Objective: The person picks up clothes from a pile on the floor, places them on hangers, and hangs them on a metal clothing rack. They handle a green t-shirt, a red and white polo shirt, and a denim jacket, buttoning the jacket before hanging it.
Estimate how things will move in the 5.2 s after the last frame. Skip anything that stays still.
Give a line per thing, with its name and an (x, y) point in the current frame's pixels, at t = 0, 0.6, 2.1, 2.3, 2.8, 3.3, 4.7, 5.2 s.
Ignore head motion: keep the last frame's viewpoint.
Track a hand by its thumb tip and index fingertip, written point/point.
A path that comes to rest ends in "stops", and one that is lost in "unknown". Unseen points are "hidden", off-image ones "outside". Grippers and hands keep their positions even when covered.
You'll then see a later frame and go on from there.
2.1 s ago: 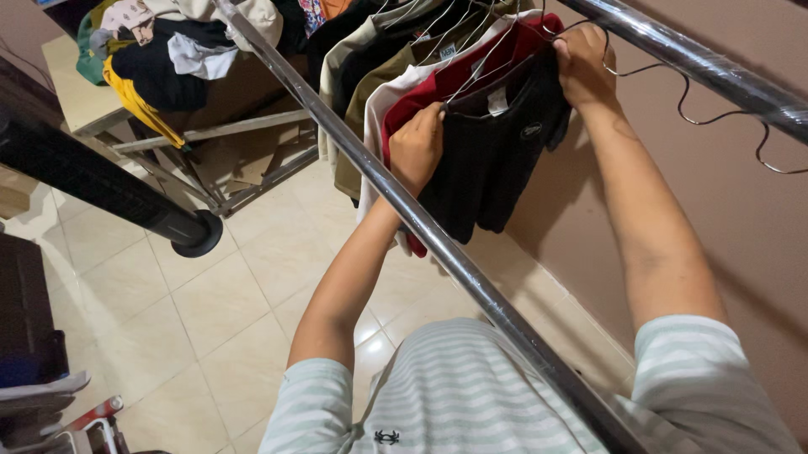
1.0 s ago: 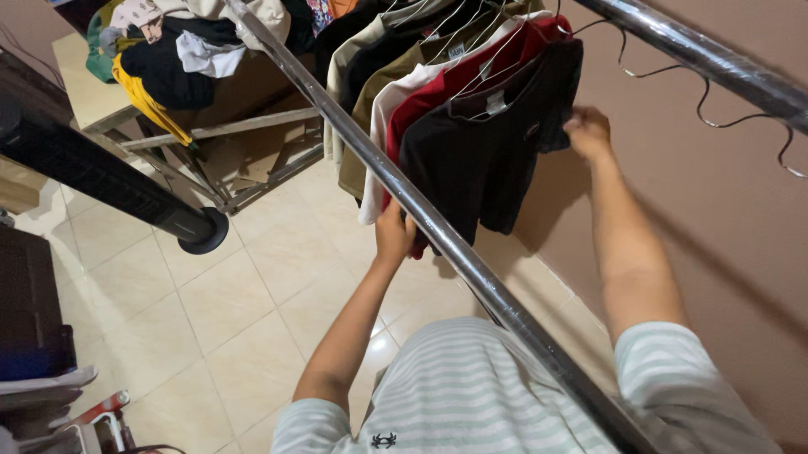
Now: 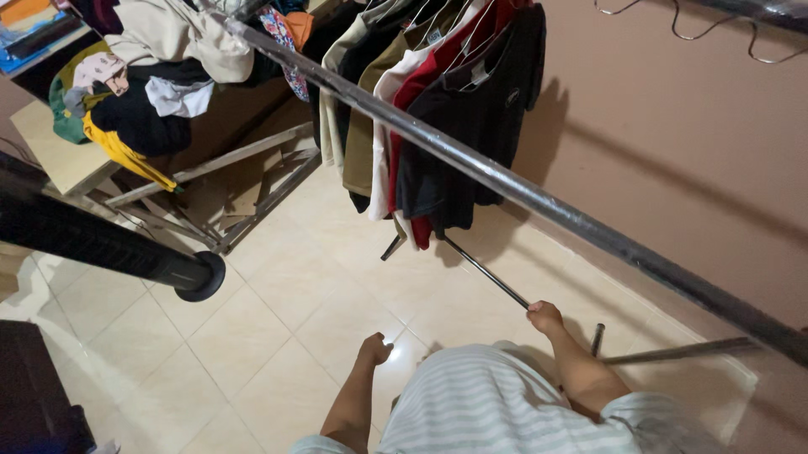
left hand: (398, 341)/(384, 331) (416, 401)/(387, 391) outside outside outside outside outside outside
right hand: (519, 308)/(522, 302) (509, 349)/(507, 340) outside outside outside outside outside outside

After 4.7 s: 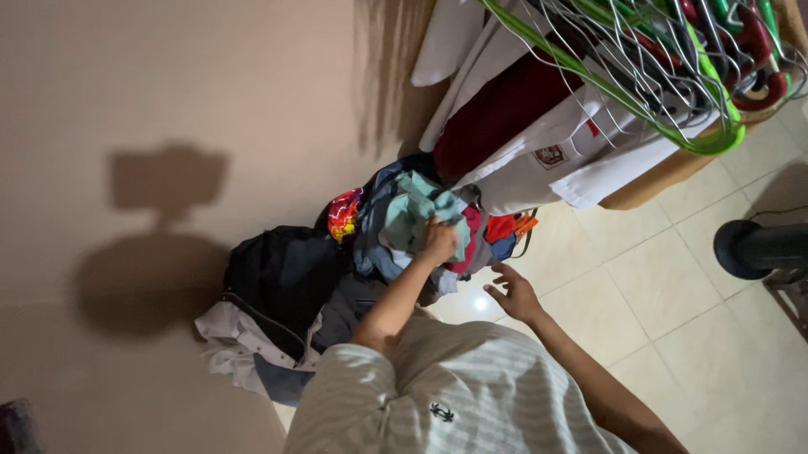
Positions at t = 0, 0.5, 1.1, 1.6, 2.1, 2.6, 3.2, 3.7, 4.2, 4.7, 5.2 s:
green t-shirt: (423, 217) (502, 234) (504, 311) (500, 270) (519, 269) (493, 327) (435, 225) (514, 218) (544, 212) (592, 223) (552, 212)
left hand: (456, 238)/(455, 231) (526, 270)/(515, 195) (529, 312)/(531, 314) (506, 365)/(507, 345) (461, 295)/(465, 284) (578, 369)/(580, 346) (466, 282)/(452, 268) (364, 231)/(369, 218) (359, 207)/(386, 205) (466, 202)/(496, 196) (502, 193)/(495, 181)
right hand: (484, 288)/(494, 261) (530, 251)/(521, 243) (550, 304)/(546, 303) (616, 307)/(606, 307) (621, 329)/(633, 321) (561, 355)/(583, 340) (521, 316)/(521, 312) outside outside outside outside

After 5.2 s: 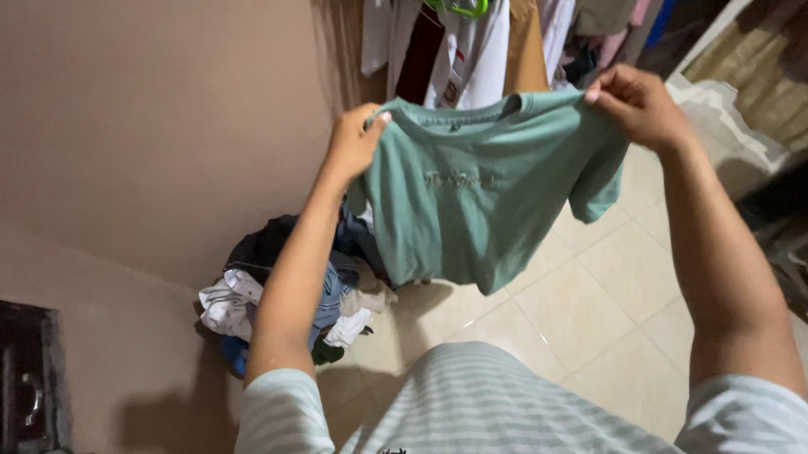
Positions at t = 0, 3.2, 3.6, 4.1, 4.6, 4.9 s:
green t-shirt: (473, 187) (378, 234) (381, 239) (395, 209) (428, 210) (421, 222)
thin wire hanger: hidden hidden (554, 102) (473, 127) (468, 140) (507, 161)
left hand: (387, 116)/(387, 118) (381, 186)/(380, 196) (392, 180)/(393, 188) (423, 122)/(434, 129) (433, 119)/(444, 137) (457, 156)/(456, 141)

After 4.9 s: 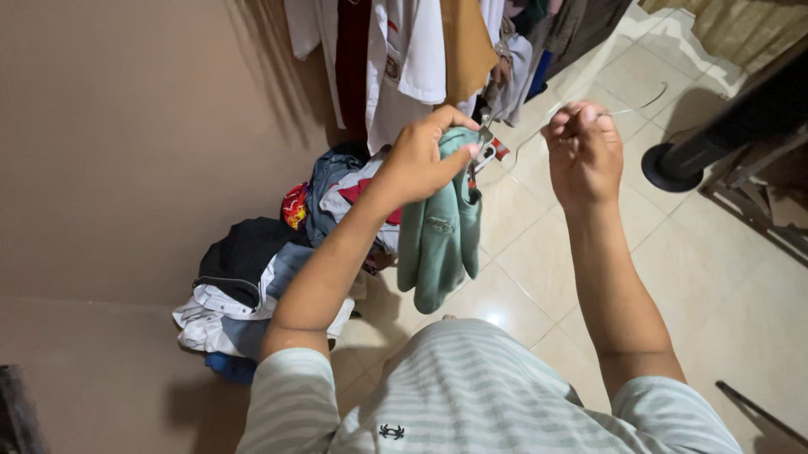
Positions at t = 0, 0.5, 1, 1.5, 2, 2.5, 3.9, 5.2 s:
green t-shirt: (439, 227) (430, 221) (437, 235) (449, 200) (516, 216) (537, 240) (539, 178) (562, 202)
thin wire hanger: (524, 141) (507, 152) (509, 137) (526, 169) (549, 142) (553, 114) (572, 70) (616, 89)
left hand: (475, 148)/(470, 128) (470, 138)/(473, 126) (470, 142)/(477, 130) (425, 97)/(425, 85) (462, 111)/(466, 102) (503, 122)/(510, 110) (491, 88)/(490, 79) (513, 95)/(510, 92)
right hand: (590, 112)/(574, 112) (554, 130)/(542, 133) (557, 129)/(543, 133) (562, 166)/(550, 172) (586, 132)/(586, 138) (565, 97)/(567, 104) (642, 94)/(670, 102) (659, 60)/(649, 69)

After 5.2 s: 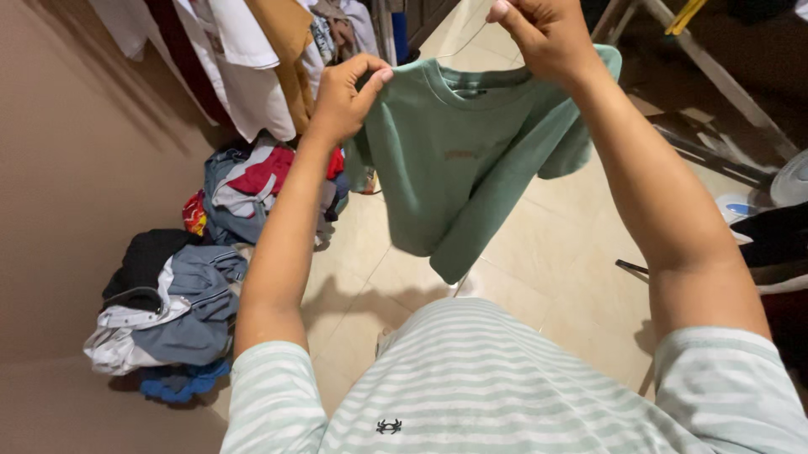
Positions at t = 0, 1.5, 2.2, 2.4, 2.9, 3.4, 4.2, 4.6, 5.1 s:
green t-shirt: (465, 158) (603, 213) (705, 326) (731, 354) outside outside outside outside outside
thin wire hanger: (473, 44) (682, 145) outside outside outside outside outside outside outside
left hand: (387, 74)/(385, 71) (494, 163)/(495, 149) (740, 245)/(753, 231) (751, 263)/(777, 238) outside outside outside outside outside
right hand: (497, 9)/(494, 20) (729, 121)/(719, 124) outside outside outside outside outside outside outside

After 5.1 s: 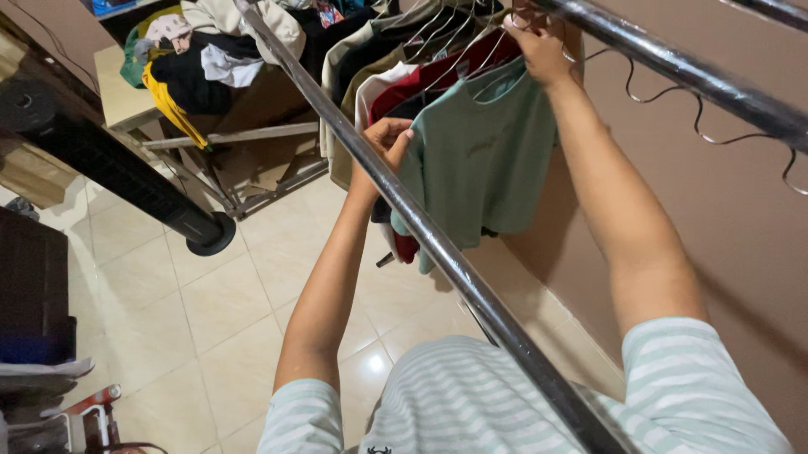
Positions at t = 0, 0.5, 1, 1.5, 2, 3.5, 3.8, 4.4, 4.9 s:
green t-shirt: (480, 161) (481, 154) (489, 151) (486, 134) (486, 134) hidden hidden hidden hidden
left hand: (411, 131)/(411, 125) (409, 129)/(409, 127) (404, 175)/(400, 164) (380, 249)/(381, 250) (350, 448)/(346, 450) outside outside outside outside
right hand: (508, 29)/(510, 15) (542, 47)/(541, 25) (578, 98)/(583, 84) (581, 201)/(582, 207) (467, 328)/(466, 329) outside outside outside outside

